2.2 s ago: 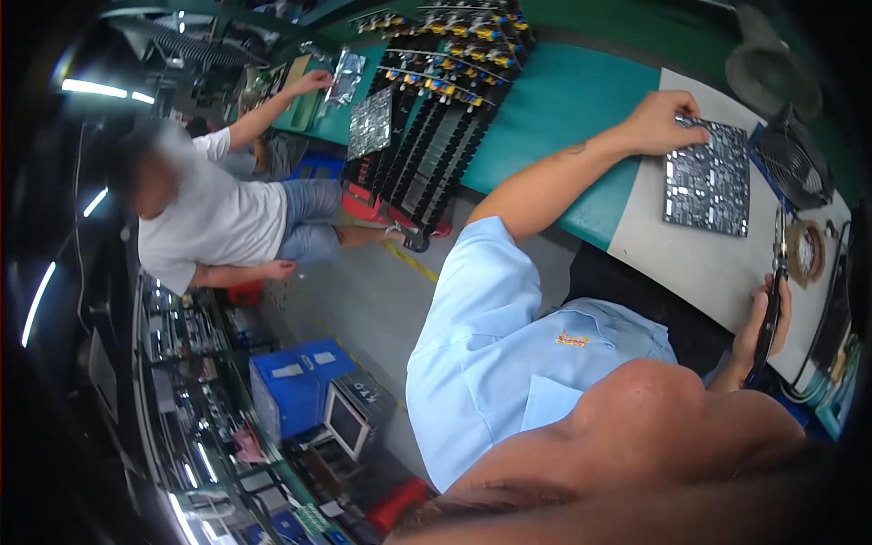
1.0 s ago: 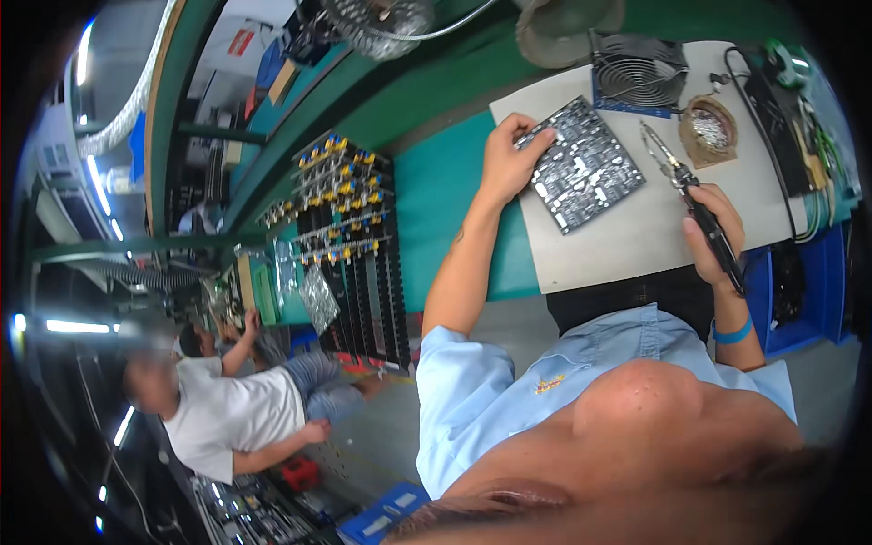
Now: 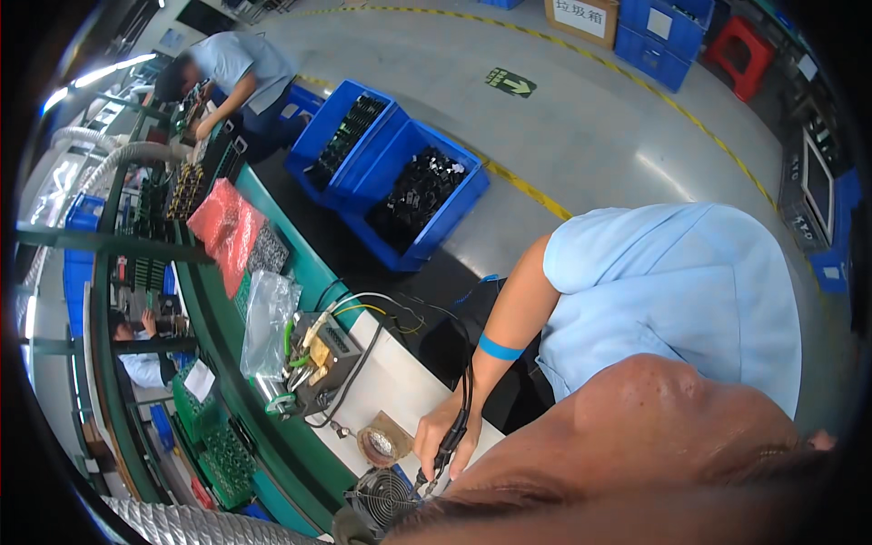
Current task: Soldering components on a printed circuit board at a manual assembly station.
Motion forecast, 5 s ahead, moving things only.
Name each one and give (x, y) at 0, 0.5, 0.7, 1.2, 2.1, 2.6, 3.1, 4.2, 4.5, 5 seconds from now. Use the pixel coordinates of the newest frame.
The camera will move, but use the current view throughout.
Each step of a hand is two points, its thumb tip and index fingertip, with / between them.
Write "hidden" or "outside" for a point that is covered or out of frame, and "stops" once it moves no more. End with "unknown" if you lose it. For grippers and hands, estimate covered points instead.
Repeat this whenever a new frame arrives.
black printed circuit board panel: hidden hidden hidden hidden (484, 505) (471, 501) (470, 499) (469, 506) (470, 499) (456, 485)
black soldering iron with solder feed tube: (444, 456) hidden hidden hidden (445, 447) (443, 441) (431, 433) (429, 439) (431, 436) (422, 425)
left hand: (427, 499)/(418, 489) (426, 479)/(422, 472) (428, 476)/(424, 470) (421, 468)/(420, 465) (473, 533)/(473, 531) (466, 540)/(458, 531) (460, 542)/(451, 529) outside/(443, 534) (463, 543)/(447, 532) (452, 526)/(439, 516)

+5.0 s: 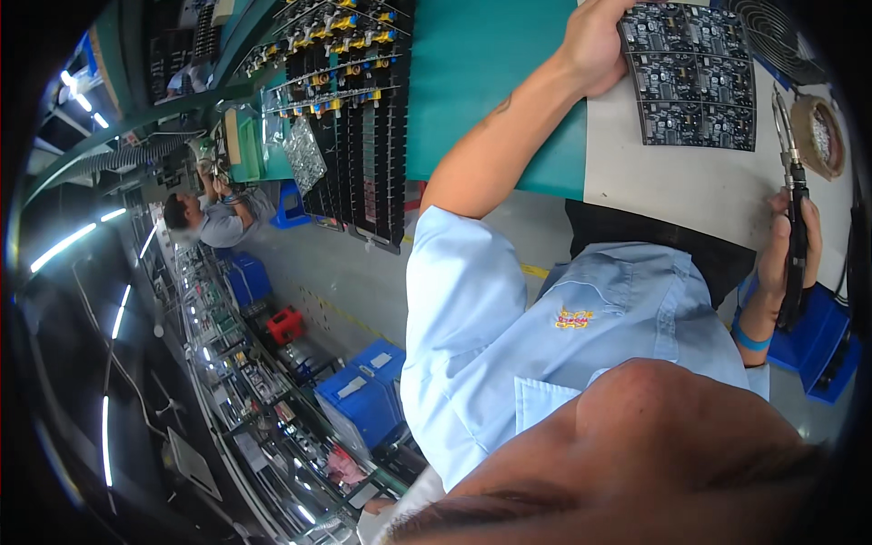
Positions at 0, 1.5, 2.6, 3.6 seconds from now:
black soldering iron with solder feed tube: (794, 204) (777, 204) stops
left hand: outside outside/(648, 2) outside/(648, 3) (615, 0)/(649, 4)
right hand: (775, 215)/(795, 193) (759, 214)/(779, 187) stops

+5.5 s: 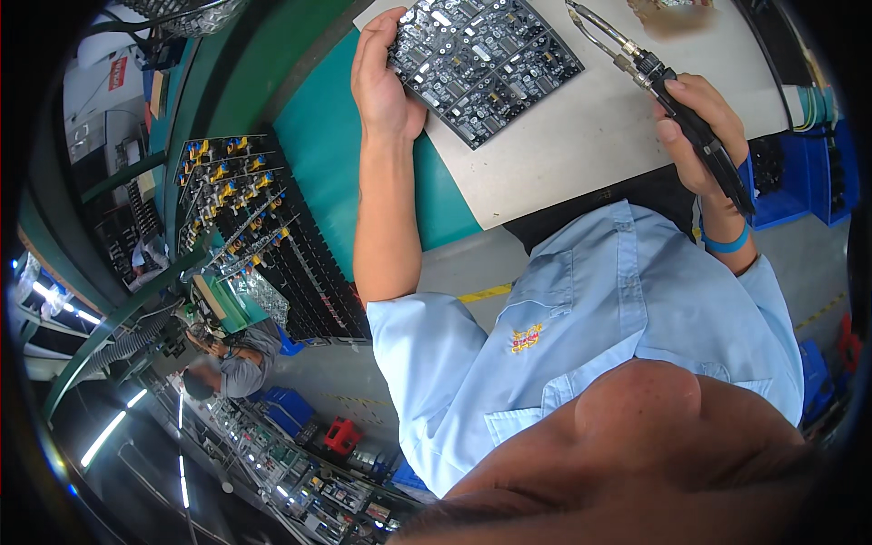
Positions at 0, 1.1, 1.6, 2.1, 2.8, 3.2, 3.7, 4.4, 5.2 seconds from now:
black soldering iron with solder feed tube: (672, 102) hidden hidden (665, 105) (624, 145) (620, 140) (621, 138) (624, 141) (637, 126)
left hand: (386, 25)/(406, 8) (383, 24)/(405, 8) (383, 23)/(412, 2) (414, 22)/outside (399, 16)/(397, 6) (392, 16)/(401, 7) (341, 25)/(387, 1) (365, 31)/(397, 14) (361, 28)/(392, 8)

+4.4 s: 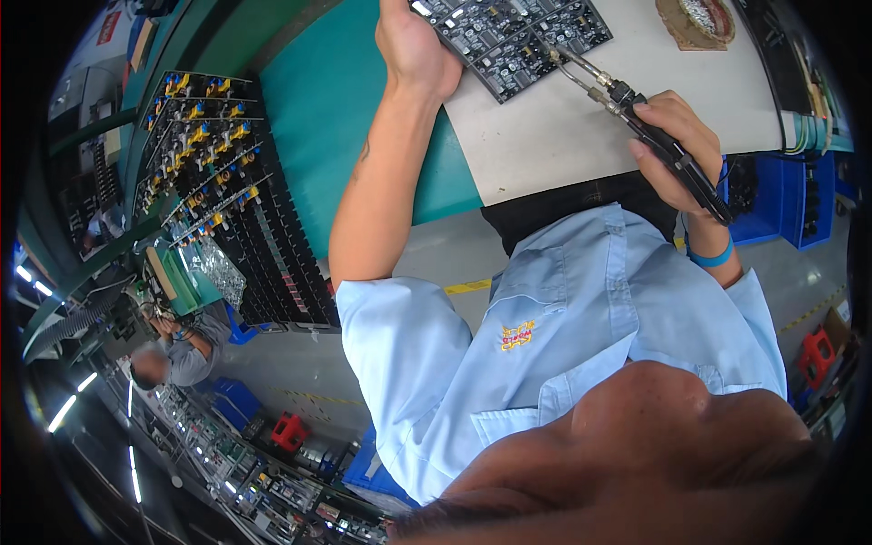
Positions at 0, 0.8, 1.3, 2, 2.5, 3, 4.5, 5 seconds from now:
black soldering iron with solder feed tube: (644, 129) (660, 117) (664, 114) (661, 117) (650, 125) hidden (650, 130) (649, 130)
right hand: (638, 143)/(634, 106) (647, 134)/(649, 95) (651, 132)/(653, 91) (648, 136)/(648, 96) (643, 141)/(639, 106) unknown

